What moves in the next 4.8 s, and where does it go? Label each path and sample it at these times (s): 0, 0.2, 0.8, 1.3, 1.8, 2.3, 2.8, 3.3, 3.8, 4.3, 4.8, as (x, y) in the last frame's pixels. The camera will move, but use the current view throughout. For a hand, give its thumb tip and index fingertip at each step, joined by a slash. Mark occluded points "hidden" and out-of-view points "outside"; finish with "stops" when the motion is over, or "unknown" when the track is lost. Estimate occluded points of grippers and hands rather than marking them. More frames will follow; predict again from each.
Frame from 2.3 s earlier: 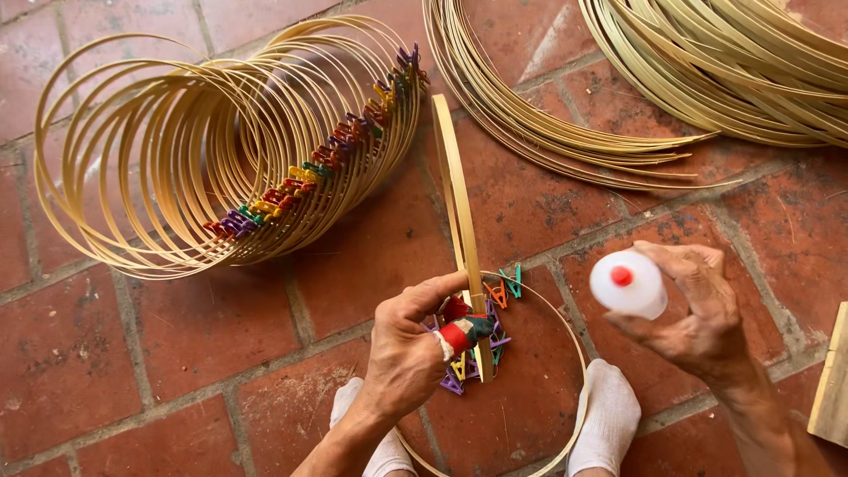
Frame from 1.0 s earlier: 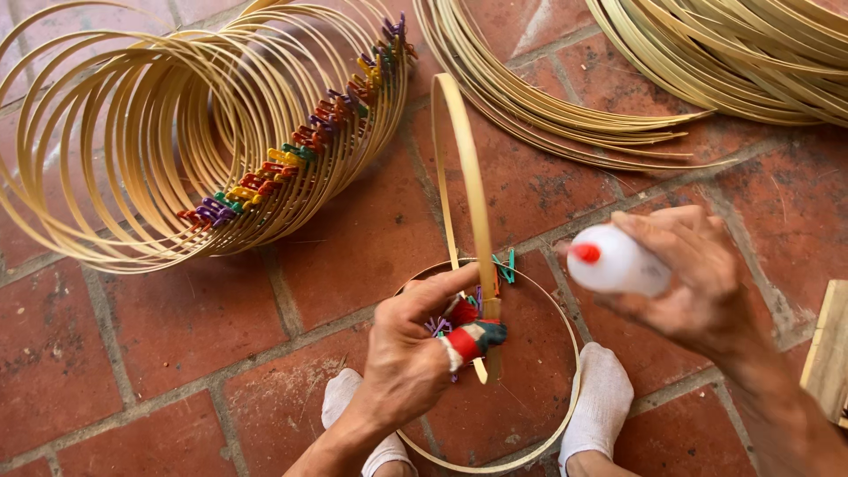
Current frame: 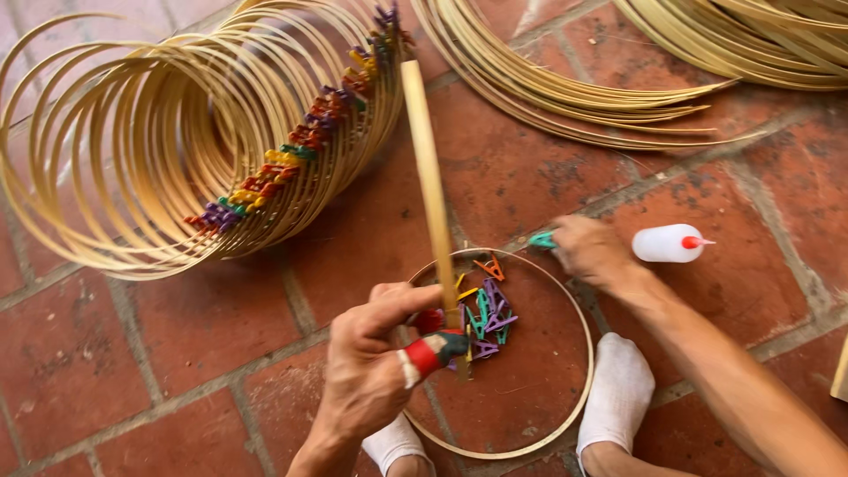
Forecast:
bamboo strip hoop: (435, 212) (448, 226) (449, 229) (469, 253) (474, 260) (266, 205) (28, 131) (139, 154) stops
bamboo strip hoop: hidden hidden hidden hidden hidden hidden hidden hidden hidden (578, 138) (510, 396)
thin bamboo template ring: (493, 354) (493, 354) (493, 354) (493, 354) (493, 354) (493, 354) (506, 321) (487, 311) stops
green plastic clothespin: (542, 241) (532, 286) (477, 353) (475, 387) (472, 412) (287, 388) hidden hidden hidden hidden hidden
orange plastic clothespin: (489, 268) (489, 268) (489, 268) (440, 287) (371, 315) (264, 358) (211, 271) (187, 233) stops
left hand: (455, 347)/(451, 295) (464, 356)/(470, 313) (465, 366)/(468, 328) (464, 374)/(486, 335) (471, 375)/(450, 260) (305, 365)/(161, 282) (167, 222)/(170, 192) (179, 276)/(167, 231) (280, 304)/(247, 280) (354, 285)/(340, 262) (398, 175)/(402, 168)
right hand: (550, 249)/(549, 239) (570, 297)/(550, 271) (544, 323)/(518, 295) (523, 264)/(532, 251) (444, 365)/(424, 335) (603, 273)/(614, 242) (591, 280)/(590, 270) (570, 232)/(570, 222) (649, 120)/(640, 142) (790, 113)/(817, 123) (810, 327)/(834, 303)

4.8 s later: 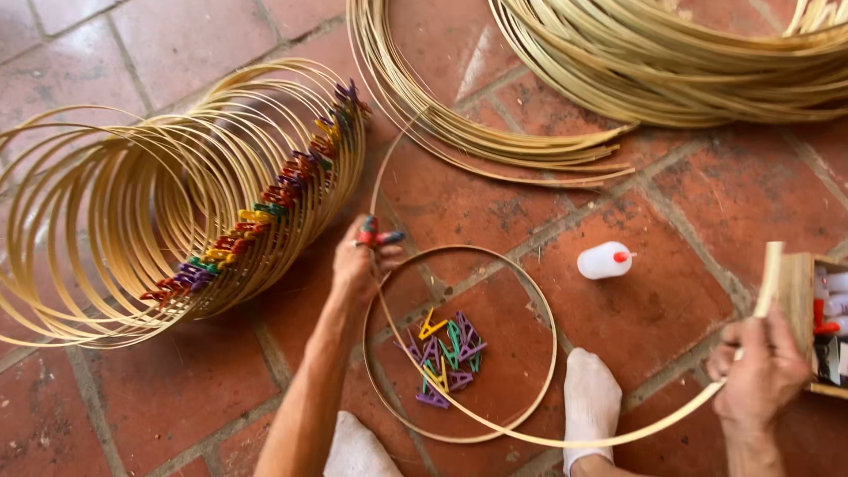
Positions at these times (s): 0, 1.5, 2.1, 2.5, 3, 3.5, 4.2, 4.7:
bamboo strip hoop: (490, 424) (464, 357) (468, 383) (466, 393) (462, 370) (481, 423) (449, 429) (496, 304)
thin bamboo template ring: (460, 344) (465, 357) (463, 384) (469, 383) (461, 367) stops
left hand: (365, 224)/(368, 218) (348, 330)/(339, 311) (409, 321)/(417, 308) (442, 325)/(468, 304) (416, 282)/(430, 260) (422, 411)/(438, 381) outside/(470, 433) (464, 450)/(466, 427)
right hand: (733, 321)/(745, 298) (545, 303)/(542, 287) (505, 310)/(498, 304) (501, 319)/(496, 312) (504, 286)/(500, 282) (521, 394)/(504, 365) (521, 446)/(498, 398) (466, 424)/(443, 403)

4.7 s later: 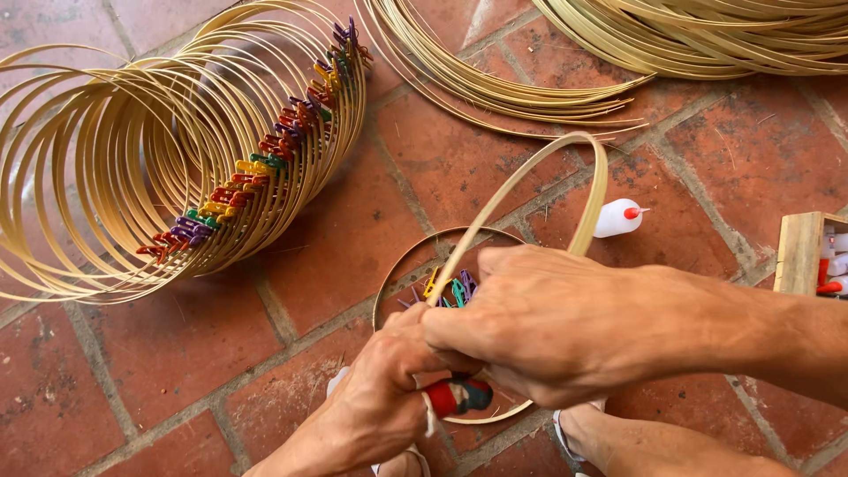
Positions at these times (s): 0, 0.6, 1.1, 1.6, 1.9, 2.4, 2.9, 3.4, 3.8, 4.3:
white glue bottle with red nozzle: (616, 217) (616, 217) (589, 229) (556, 275) (567, 273) (555, 249) (597, 228) stops
bamboo strip hoop: (510, 252) (422, 228) (406, 250) (418, 255) (423, 255) (401, 258) (392, 260) (405, 257) (418, 266) (419, 268)
purple plastic clothespin: hidden hidden hidden hidden hidden hidden (469, 304) (469, 289) (429, 342) (435, 350)
left hand: (475, 395)/(478, 373) (435, 334)/(439, 301) (448, 347)/(442, 304) (466, 348)/(459, 298) (471, 346)/(462, 297) (445, 351)/(438, 301) (411, 373)/(395, 324) (432, 377)/(430, 334) (452, 389)/(450, 347) (443, 393)/(441, 351)
right hand: (479, 371)/(455, 350) (621, 246)/(662, 223) (572, 253)/(600, 199) (551, 320)/(537, 247) (561, 334)/(533, 250) (539, 290)/(545, 208) (596, 257)/(625, 234) (492, 315)/(490, 305) (509, 370)/(494, 341) (507, 284)/(494, 271)

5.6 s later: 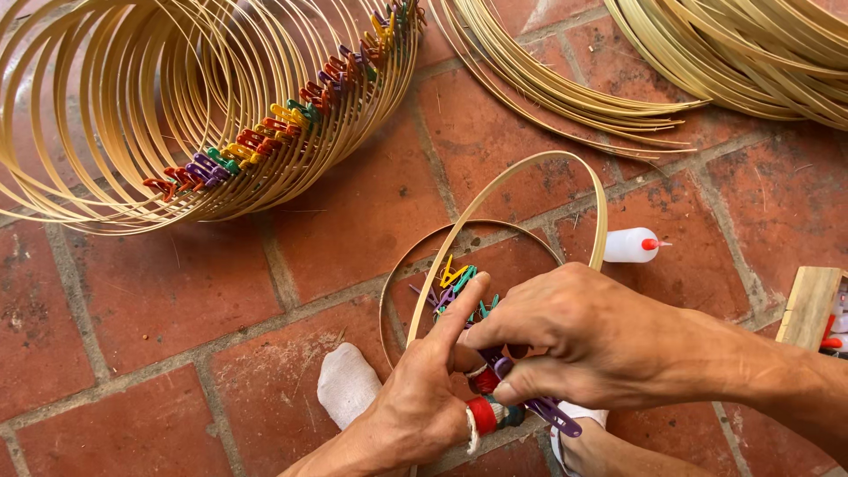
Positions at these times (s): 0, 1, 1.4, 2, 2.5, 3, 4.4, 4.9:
bamboo strip hoop: (507, 285) outside (24, 85) (120, 101) (120, 101) hidden hidden hidden
bamboo strip hoop: hidden hidden hidden hidden (527, 125) (372, 428) (450, 333) (485, 331)
dark purple plastic clothespin: (498, 360) (84, 154) (105, 163) (136, 177) stops
left hand: (506, 411)/(474, 280) (61, 150)/(37, 97) (142, 205)/(148, 153) (165, 252)/(149, 204) (369, 230)/(369, 212) (192, 274)/(228, 263) (325, 266)/(315, 249) (375, 288)/(373, 270)
right hand: (500, 404)/(473, 358) (540, 325)/(536, 306) (591, 283)/(586, 264) (632, 155)/(629, 155) (688, 169)/(689, 192) (686, 327)/(714, 307) (583, 283)/(580, 272) (549, 284)/(541, 273)

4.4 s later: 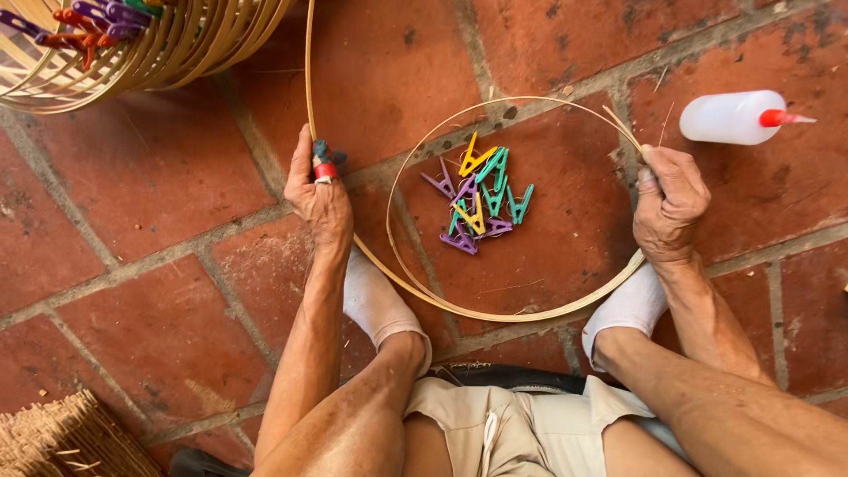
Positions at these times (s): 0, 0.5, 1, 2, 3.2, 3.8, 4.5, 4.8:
bamboo strip hoop: (470, 225) (512, 224) (502, 246) (510, 233) (525, 324) (713, 207) (505, 58) (518, 63)
thin bamboo template ring: (517, 208) (512, 225) (512, 249) (521, 220) stops
left hand: (323, 146)/(308, 123) (384, 172)/(382, 149) (467, 153)/(481, 136) (479, 91)/(496, 68) (515, 406)/(577, 360) (551, 396)/(590, 367) (501, 248)/(505, 219) (520, 242)/(524, 168)
right hand: (646, 167)/(644, 153) (600, 168)/(592, 155) (580, 182)/(570, 165) (583, 135)/(578, 133) (630, 389)/(630, 389) (623, 397)/(682, 383) (728, 159)/(821, 110) (681, 127)/(738, 91)

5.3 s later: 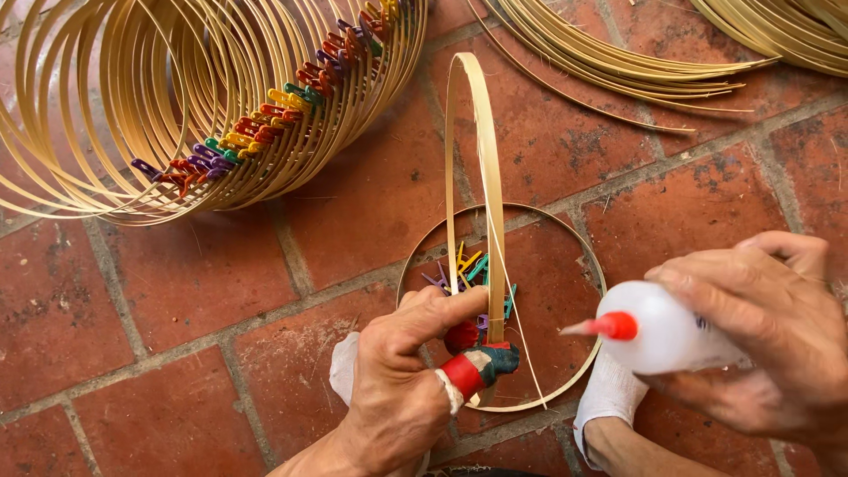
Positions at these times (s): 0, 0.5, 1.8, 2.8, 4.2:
white glue bottle with red nozzle: (669, 329) (662, 333) (663, 244) stops
bamboo strip hoop: (476, 219) (472, 236) (435, 246) (474, 267) (518, 293)
green plastic clothespin: (509, 302) (509, 302) (509, 302) (512, 379) (539, 429)
yellow plastic clothespin: (466, 305) (466, 305) (466, 305) (466, 305) (664, 308)
left hand: (501, 360)/(495, 295) (508, 375)/(506, 310) (454, 379)/(449, 320) (482, 408)/(488, 359) (504, 429)/(502, 369)
right hand: (646, 382)/(679, 283) (643, 372)/(633, 291) (634, 294)/(651, 282) (549, 399)/(524, 363) (684, 320)/(671, 243)

